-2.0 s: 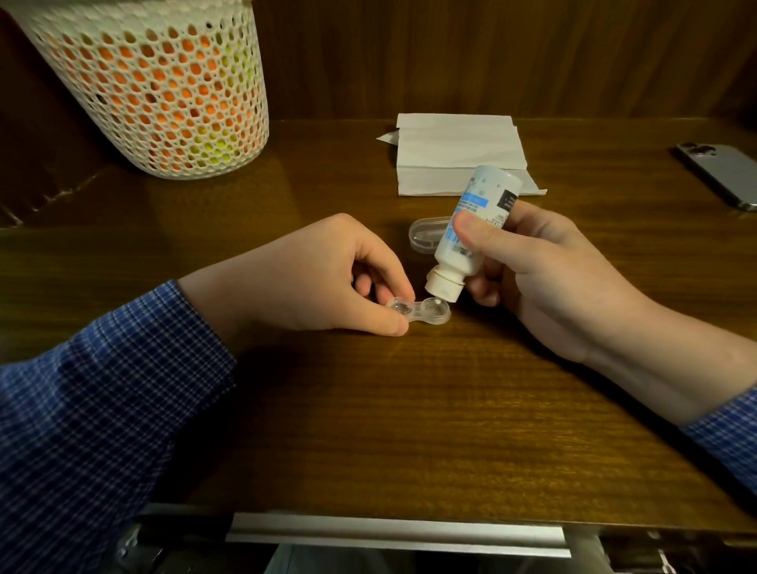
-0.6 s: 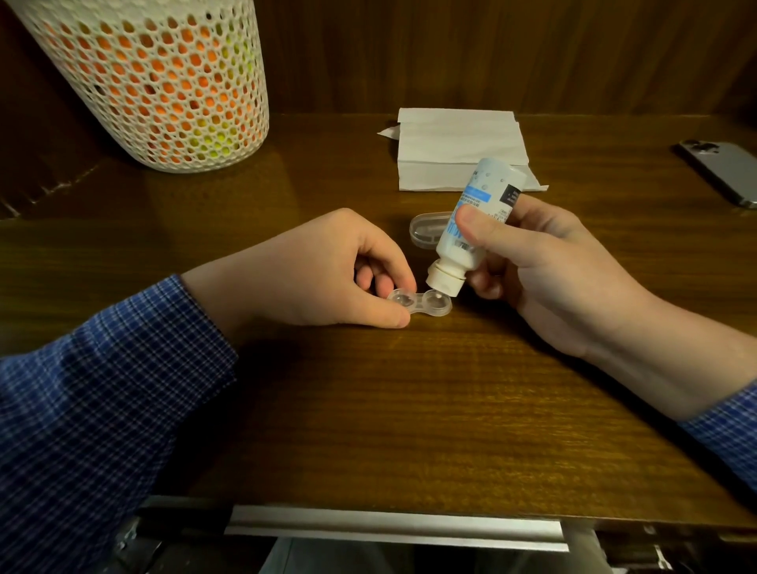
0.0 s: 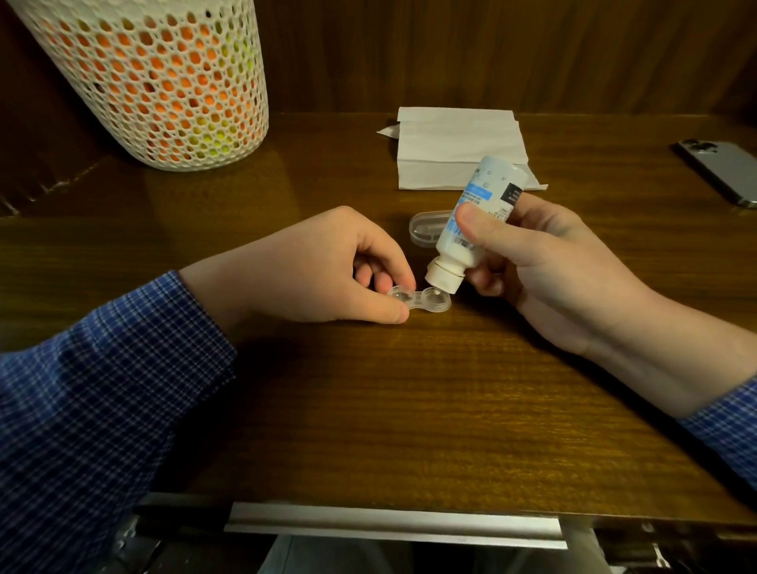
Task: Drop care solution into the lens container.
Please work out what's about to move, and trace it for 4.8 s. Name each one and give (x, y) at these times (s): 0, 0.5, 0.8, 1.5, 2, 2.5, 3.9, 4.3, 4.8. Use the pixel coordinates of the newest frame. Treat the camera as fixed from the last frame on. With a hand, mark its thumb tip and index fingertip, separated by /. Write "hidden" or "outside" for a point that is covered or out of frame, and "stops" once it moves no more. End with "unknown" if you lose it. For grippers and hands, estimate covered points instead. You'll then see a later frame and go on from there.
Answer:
white care solution bottle: (478, 220) (478, 218) (482, 215) (477, 221) (477, 220) (480, 216) (545, 173) (535, 186) (515, 200)
clear two-well contact lens case: (419, 298) (419, 297) (420, 297) (420, 300) (419, 300) (420, 300) (429, 303) (446, 302) (451, 297)
left hand: (409, 311)/(421, 298) (412, 310)/(421, 297) (411, 311)/(421, 297) (410, 312)/(421, 298) (410, 313)/(420, 297) (411, 313)/(420, 297) (430, 335)/(417, 311) (447, 322)/(435, 274) (458, 307)/(461, 224)
right hand: (459, 208)/(446, 206) (463, 204)/(448, 207) (460, 199)/(452, 203) (459, 207)/(447, 205) (461, 208)/(447, 206) (462, 198)/(451, 208) (532, 140)/(517, 168) (524, 150)/(509, 180) (487, 181)/(484, 179)

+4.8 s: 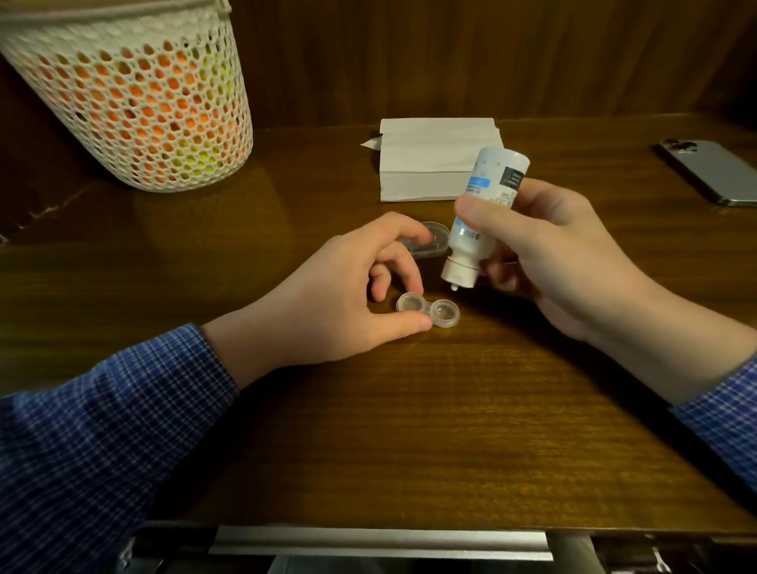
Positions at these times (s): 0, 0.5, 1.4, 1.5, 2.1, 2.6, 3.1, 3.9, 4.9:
white care solution bottle: (485, 213) (463, 227) (467, 225) stops
left hand: (435, 320)/(436, 237) (433, 318)/(431, 242) (431, 316)/(425, 245) (431, 315)/(425, 246) (429, 317)/(425, 255) (428, 317)/(422, 255) (427, 315)/(422, 258) stops
right hand: (455, 195)/(455, 193) (436, 216)/(432, 211) (442, 213)/(436, 206) (444, 214)/(437, 206) (443, 214)/(437, 205) (444, 211)/(438, 204) (449, 211)/(438, 195) (447, 212)/(440, 206) (446, 214)/(441, 207)

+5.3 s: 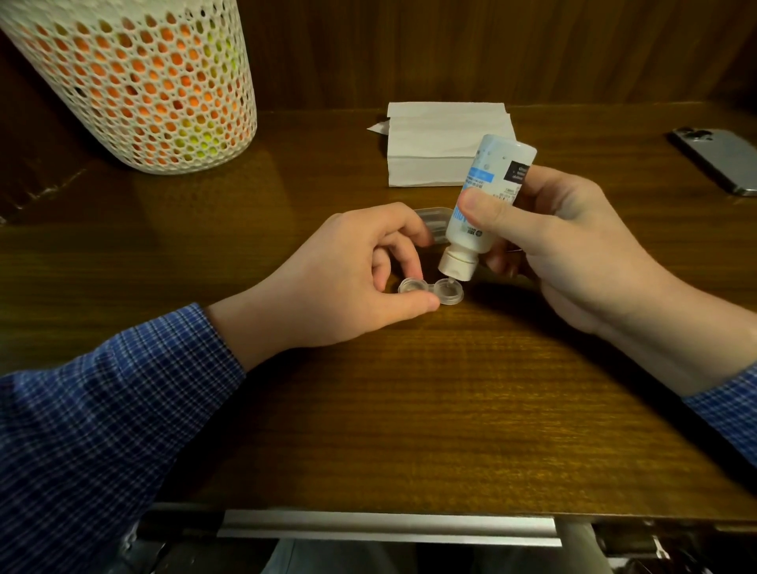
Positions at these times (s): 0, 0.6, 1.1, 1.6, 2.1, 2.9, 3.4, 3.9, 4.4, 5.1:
white care solution bottle: (487, 204) (488, 203) (486, 204) (488, 201) (486, 205) (536, 147) (538, 146) (523, 167) (520, 164) (668, 146)
left hand: (438, 300)/(433, 246) (437, 299)/(433, 244) (438, 300)/(433, 246) (436, 301)/(435, 245) (437, 300)/(434, 246) (418, 219)/(437, 178) (506, 144)/(494, 55) (520, 179)/(506, 64) (515, 160)/(501, 59) (654, 218)/(639, 178)
right hand: (461, 194)/(454, 188) (464, 193)/(457, 184) (461, 194)/(455, 188) (471, 191)/(456, 185) (458, 194)/(452, 191) (559, 113)/(498, 137) (549, 105)/(491, 141) (535, 123)/(480, 179) (517, 146)/(470, 174) (636, 167)/(683, 134)

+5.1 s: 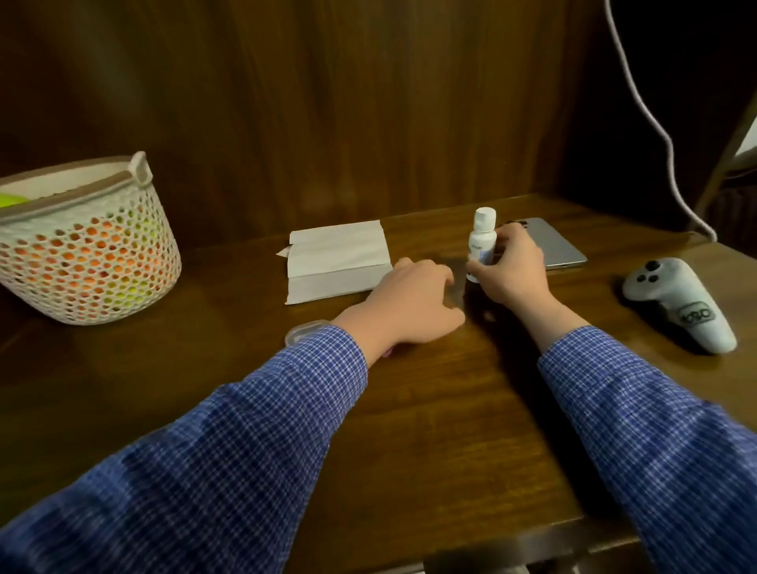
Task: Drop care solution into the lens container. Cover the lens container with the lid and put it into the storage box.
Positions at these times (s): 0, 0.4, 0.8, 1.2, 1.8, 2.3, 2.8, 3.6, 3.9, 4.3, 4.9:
pink round lens case lid: hidden hidden (380, 348) (380, 348) (350, 346) (328, 352) (311, 389) (313, 392) stops
left hand: (463, 308)/(455, 276) (482, 325)/(473, 299) (307, 317)/(316, 302) (314, 417)/(327, 343) (311, 411)/(320, 343) (303, 408)/(313, 343) (305, 402)/(311, 339) (305, 405)/(311, 346) stops
right hand: (466, 262)/(491, 236) (477, 270)/(506, 232) (373, 334)/(377, 310) (360, 359)/(373, 330) (345, 354)/(334, 340) (322, 361)/(311, 344) (310, 399)/(303, 389) (314, 405)/(313, 397) (318, 406)/(309, 397) stops

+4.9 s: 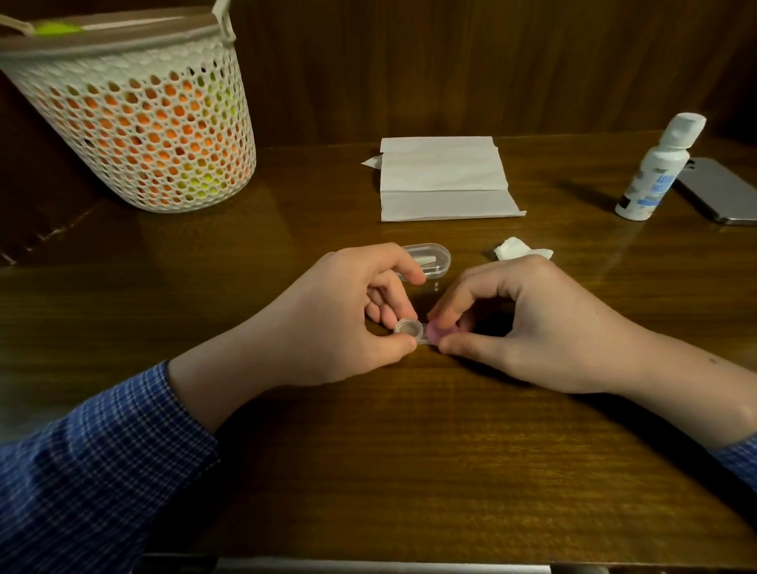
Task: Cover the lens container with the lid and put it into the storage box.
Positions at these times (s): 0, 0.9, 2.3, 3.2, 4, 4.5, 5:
pink round lens case lid: (441, 331) (439, 332) (435, 332) (429, 319) (415, 322) (414, 327) (414, 328)
left hand: (421, 341)/(429, 277) (421, 342)/(425, 288) (419, 343)/(422, 290) (384, 340)/(426, 255) (430, 347)/(439, 281) (430, 343)/(436, 282) (425, 344)/(428, 330)
right hand: (438, 349)/(429, 337) (437, 352)/(432, 341) (426, 350)/(433, 350) (439, 343)/(452, 335) (433, 353)/(434, 315) (524, 237)/(514, 221) (470, 294)/(450, 259)

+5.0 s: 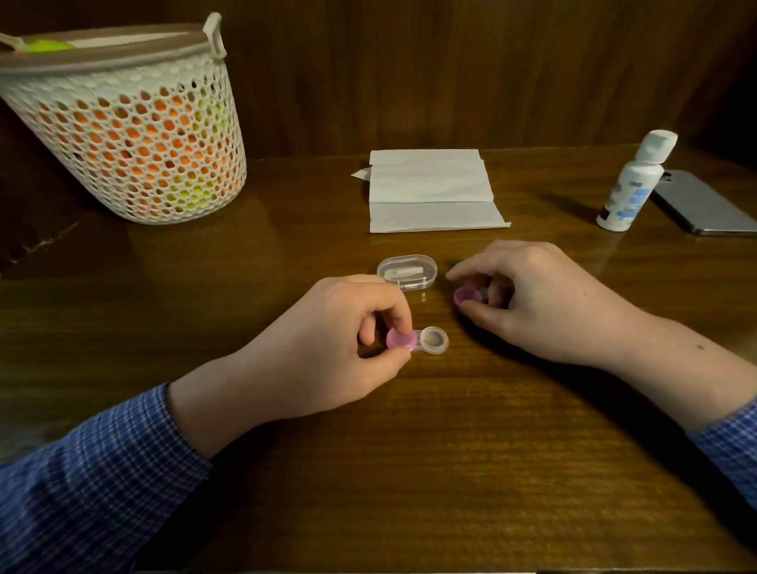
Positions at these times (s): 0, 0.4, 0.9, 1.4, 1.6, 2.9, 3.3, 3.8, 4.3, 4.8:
pink round lens case lid: (467, 296) (471, 296) (439, 313) (430, 338) stops
right hand: (456, 304)/(437, 270) (465, 310)/(442, 290) (441, 329)/(442, 320) (432, 353)/(429, 344) (432, 354)/(425, 340) (429, 357)/(419, 343) (436, 354)/(415, 342) (435, 355)/(415, 342) (430, 359)/(416, 343) (424, 364)/(420, 345)

